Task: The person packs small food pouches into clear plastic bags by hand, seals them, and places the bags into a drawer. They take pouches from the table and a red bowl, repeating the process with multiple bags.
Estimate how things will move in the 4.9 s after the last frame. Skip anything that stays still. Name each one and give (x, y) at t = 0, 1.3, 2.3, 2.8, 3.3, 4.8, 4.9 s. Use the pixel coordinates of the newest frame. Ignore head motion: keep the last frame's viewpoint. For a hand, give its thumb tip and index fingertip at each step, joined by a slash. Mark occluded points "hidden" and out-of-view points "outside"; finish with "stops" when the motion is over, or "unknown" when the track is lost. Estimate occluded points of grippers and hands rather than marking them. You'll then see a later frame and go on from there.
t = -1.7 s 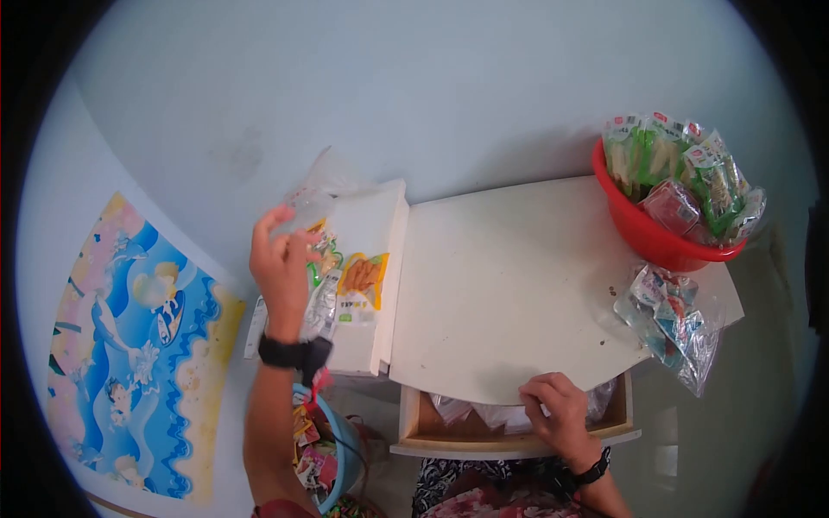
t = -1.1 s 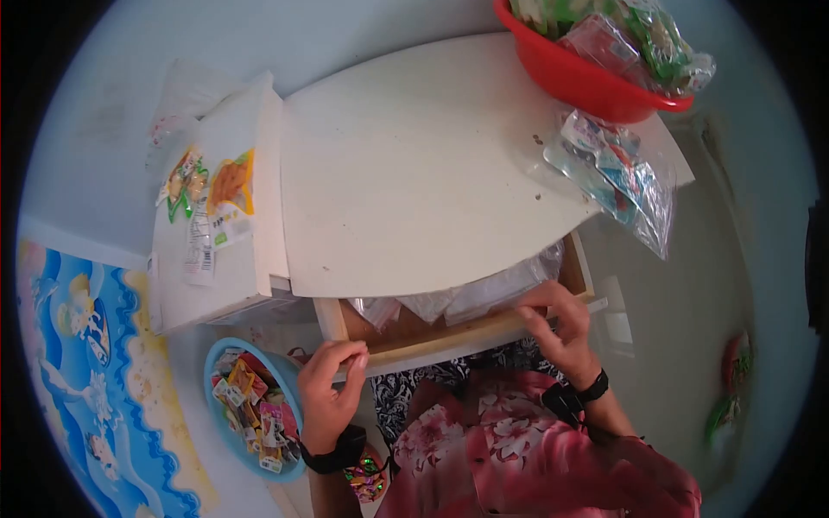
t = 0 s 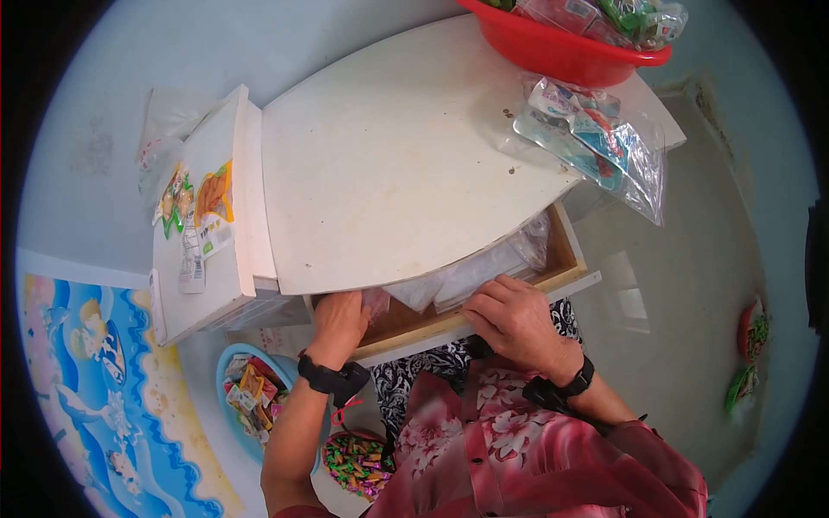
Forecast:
clear zip bag with red seal line: hidden (375, 308) (167, 237) (446, 197) (432, 217) (399, 230) (399, 231)
left hand: (367, 306)/(358, 295) (357, 322)/(355, 321) (168, 378)/(165, 338) (421, 291)/(433, 280) (404, 305)/(408, 283) (402, 317)/(405, 303) (401, 316)/(405, 304)
right hand: (474, 316)/(476, 310) (475, 316)/(476, 309) (448, 292)/(436, 268) (429, 290)/(432, 261) (449, 300)/(434, 282) (428, 303)/(411, 295) (425, 305)/(411, 297)

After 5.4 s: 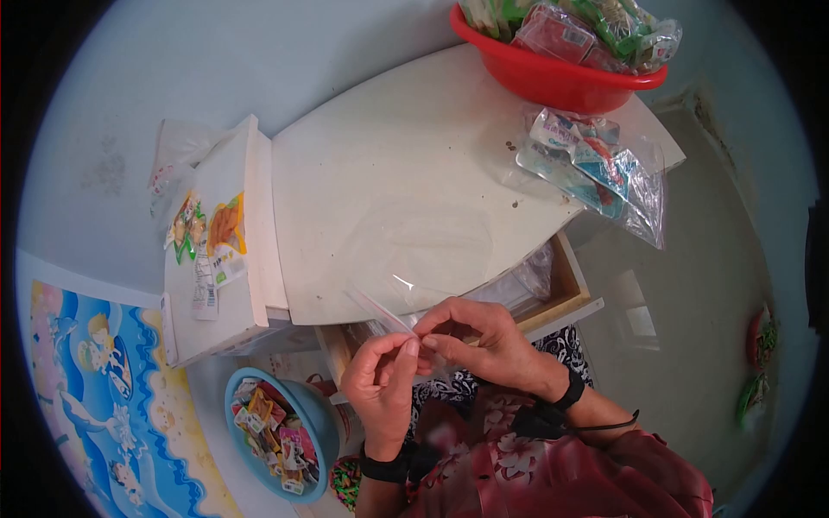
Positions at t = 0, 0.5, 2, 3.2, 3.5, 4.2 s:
clear zip bag with red seal line: (414, 268) (413, 269) (389, 270) (397, 260) (395, 262) (405, 272)
right hand: (430, 343)/(420, 331) (429, 340)/(422, 334) (424, 335)/(424, 331) (414, 336)/(408, 328) (413, 340)/(407, 332) (412, 351)/(415, 339)

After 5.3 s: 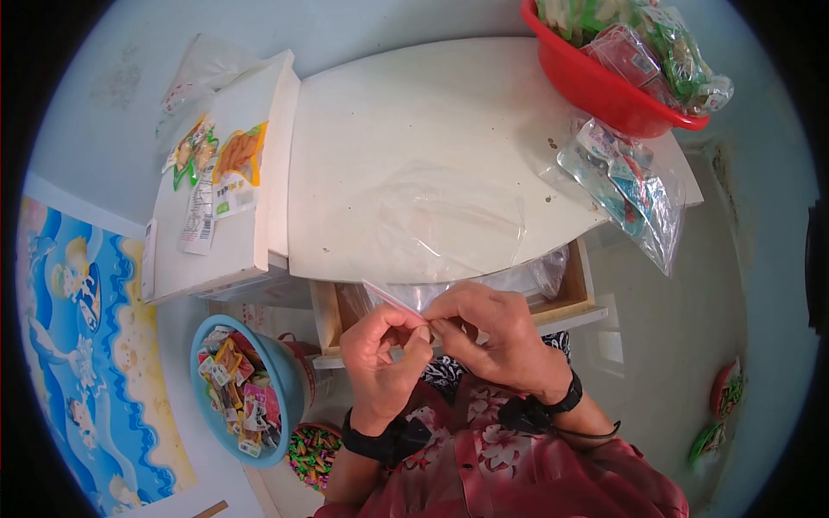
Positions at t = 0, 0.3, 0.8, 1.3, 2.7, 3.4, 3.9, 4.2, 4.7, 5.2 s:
clear zip bag with red seal line: (443, 240) (443, 241) (464, 261) (442, 222) (398, 254) (412, 243) (406, 199) (392, 194) (399, 188) (407, 193)
left hand: (427, 335)/(419, 331) (429, 333)/(421, 333) (419, 356)/(410, 357) (421, 314)/(393, 276) (334, 293)/(286, 259) (371, 257)/(338, 204) (221, 229)/(199, 195) (168, 182)/(158, 173) (215, 148)/(198, 133) (174, 151)/(177, 135)
right hand: (437, 332)/(436, 319) (441, 330)/(443, 321) (475, 287)/(479, 277) (450, 301)/(451, 291) (474, 224)/(469, 220) (487, 226)/(493, 196) (488, 204)/(503, 170) (488, 206)/(514, 165) (492, 207)/(515, 168) (492, 207)/(511, 173)

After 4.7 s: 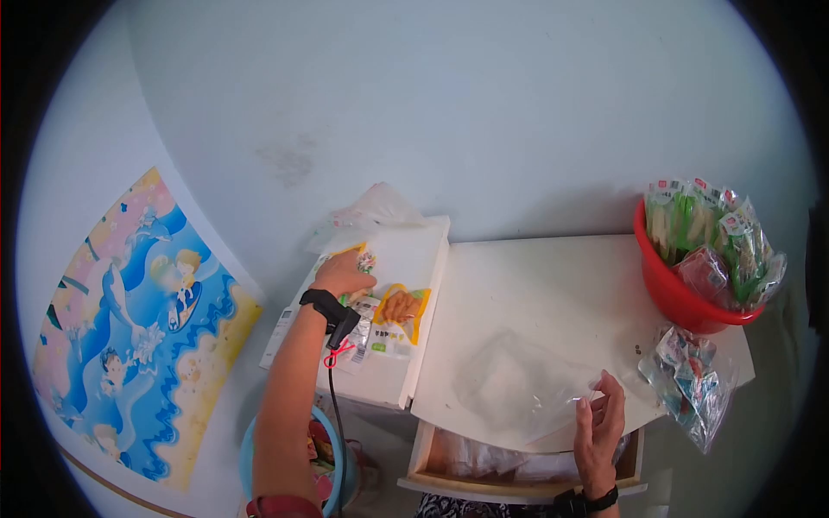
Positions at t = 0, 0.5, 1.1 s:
clear zip bag with red seal line: (522, 382) (526, 386) (533, 399)
green-edged snack pouches: (361, 272) (343, 266) (431, 388)
left hand: (373, 283)/(358, 259) (334, 266)/(340, 253) (431, 377)/(432, 337)
right hand: (581, 404)/(604, 376) (580, 403)/(600, 379) (620, 412)/(623, 398)

